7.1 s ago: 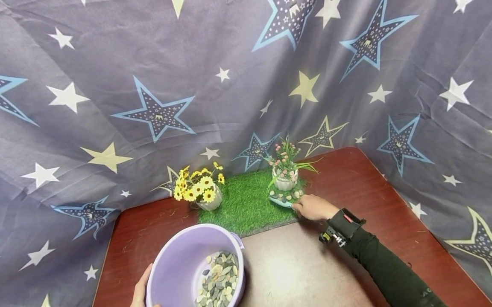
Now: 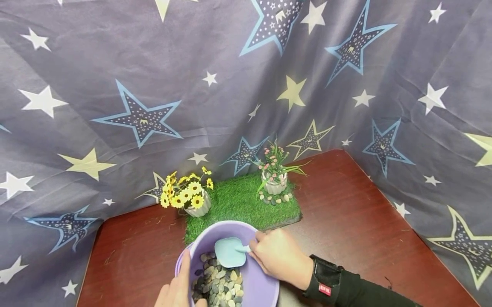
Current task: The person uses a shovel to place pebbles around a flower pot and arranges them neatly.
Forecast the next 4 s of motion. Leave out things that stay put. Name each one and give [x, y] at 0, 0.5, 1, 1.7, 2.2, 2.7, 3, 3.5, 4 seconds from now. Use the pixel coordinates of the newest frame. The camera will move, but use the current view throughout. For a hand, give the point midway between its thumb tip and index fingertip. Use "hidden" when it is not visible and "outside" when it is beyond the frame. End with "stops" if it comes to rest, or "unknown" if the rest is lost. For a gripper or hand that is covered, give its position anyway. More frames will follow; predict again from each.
purple plastic bucket: [231, 271] [242, 275] [242, 280] [241, 279] [238, 279] [212, 274] [193, 276] [184, 279] [183, 279]
light blue shovel: [237, 251] [239, 256] [236, 249] [247, 266] [241, 261] [252, 222] [260, 210] [251, 201] [242, 211]
scoop of gray and white pebbles: hidden hidden hidden hidden [222, 269] [231, 226] [240, 214] [238, 199] [227, 211]
left hand: [187, 271] [210, 269] [212, 272] [207, 272] [202, 272] [161, 273] [139, 285] [135, 290] [136, 284]
right hand: [246, 252] [245, 250] [239, 246] [252, 267] [246, 264] [262, 230] [266, 219] [250, 208] [243, 216]

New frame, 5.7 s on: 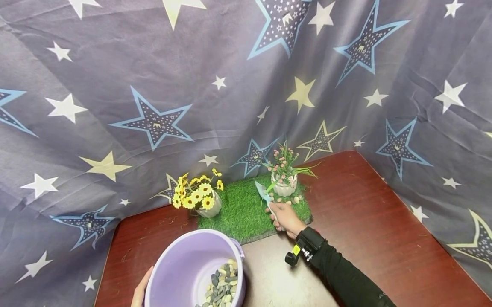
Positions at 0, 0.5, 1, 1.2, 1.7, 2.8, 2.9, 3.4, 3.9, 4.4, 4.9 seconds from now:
purple plastic bucket: hidden hidden hidden [195, 276] [226, 273] [248, 279] [249, 279] [250, 279] [253, 280] [252, 280] [247, 276]
light blue shovel: [265, 196] [268, 195] [263, 198] [257, 200] [228, 248] [251, 256] [253, 260] [260, 267] [258, 271] [252, 265] [245, 258]
scoop of tan pebbles: hidden hidden hidden hidden hidden hidden hidden hidden [245, 280] [234, 270] [227, 260]
right hand: [258, 207] [259, 205] [255, 208] [250, 213] [243, 250] [260, 260] [261, 263] [264, 267] [264, 273] [258, 270] [254, 266]

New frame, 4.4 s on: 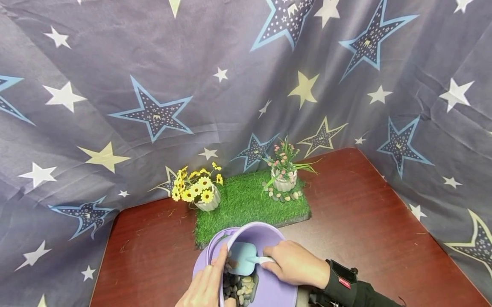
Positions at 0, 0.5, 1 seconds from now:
purple plastic bucket: [251, 275] [245, 271] [232, 269]
light blue shovel: [250, 259] [243, 253] [243, 251]
scoop of tan pebbles: [232, 264] [226, 255] [222, 253]
left hand: [221, 267] [206, 268] [185, 265]

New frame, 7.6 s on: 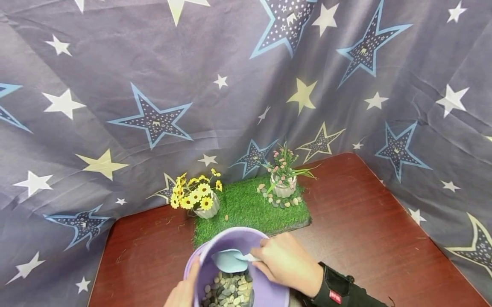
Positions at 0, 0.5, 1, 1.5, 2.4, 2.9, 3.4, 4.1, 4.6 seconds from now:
purple plastic bucket: [240, 276] [249, 280] [252, 281] [250, 282] [211, 278] hidden hidden [191, 281] [190, 280]
light blue shovel: [238, 259] [244, 258] [255, 273] [250, 266] [257, 243] [250, 213] [254, 200] [254, 189] [254, 187]
scoop of dark and cream pebbles: hidden hidden hidden [232, 274] [234, 245] [230, 212] [240, 194] [252, 188] [254, 186]
left hand: [203, 278] [221, 276] [224, 274] [220, 277] [162, 282] unknown
right hand: [247, 261] [254, 257] [262, 274] [261, 273] [265, 250] [255, 219] [252, 208] [250, 202] [247, 197]

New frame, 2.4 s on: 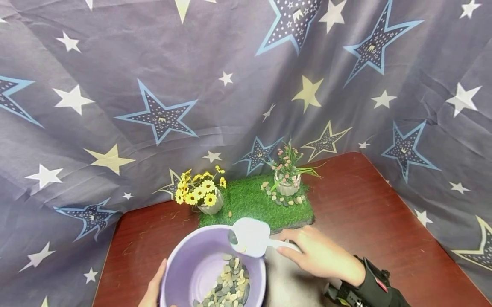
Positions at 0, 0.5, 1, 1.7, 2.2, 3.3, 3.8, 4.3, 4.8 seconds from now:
purple plastic bucket: [214, 273] hidden hidden [194, 275] [194, 275] [193, 275] [193, 275] [193, 274] [216, 272]
light blue shovel: [260, 240] [254, 210] [257, 198] [257, 187] [258, 185] [260, 182] [259, 184] [252, 189] [234, 218]
scoop of dark and cream pebbles: [236, 241] [233, 209] [243, 192] [256, 185] [257, 183] hidden hidden [272, 180] [272, 180]
right hand: [268, 247] [258, 217] [255, 206] [254, 200] [250, 195] [251, 187] [250, 189] [244, 197] [241, 231]

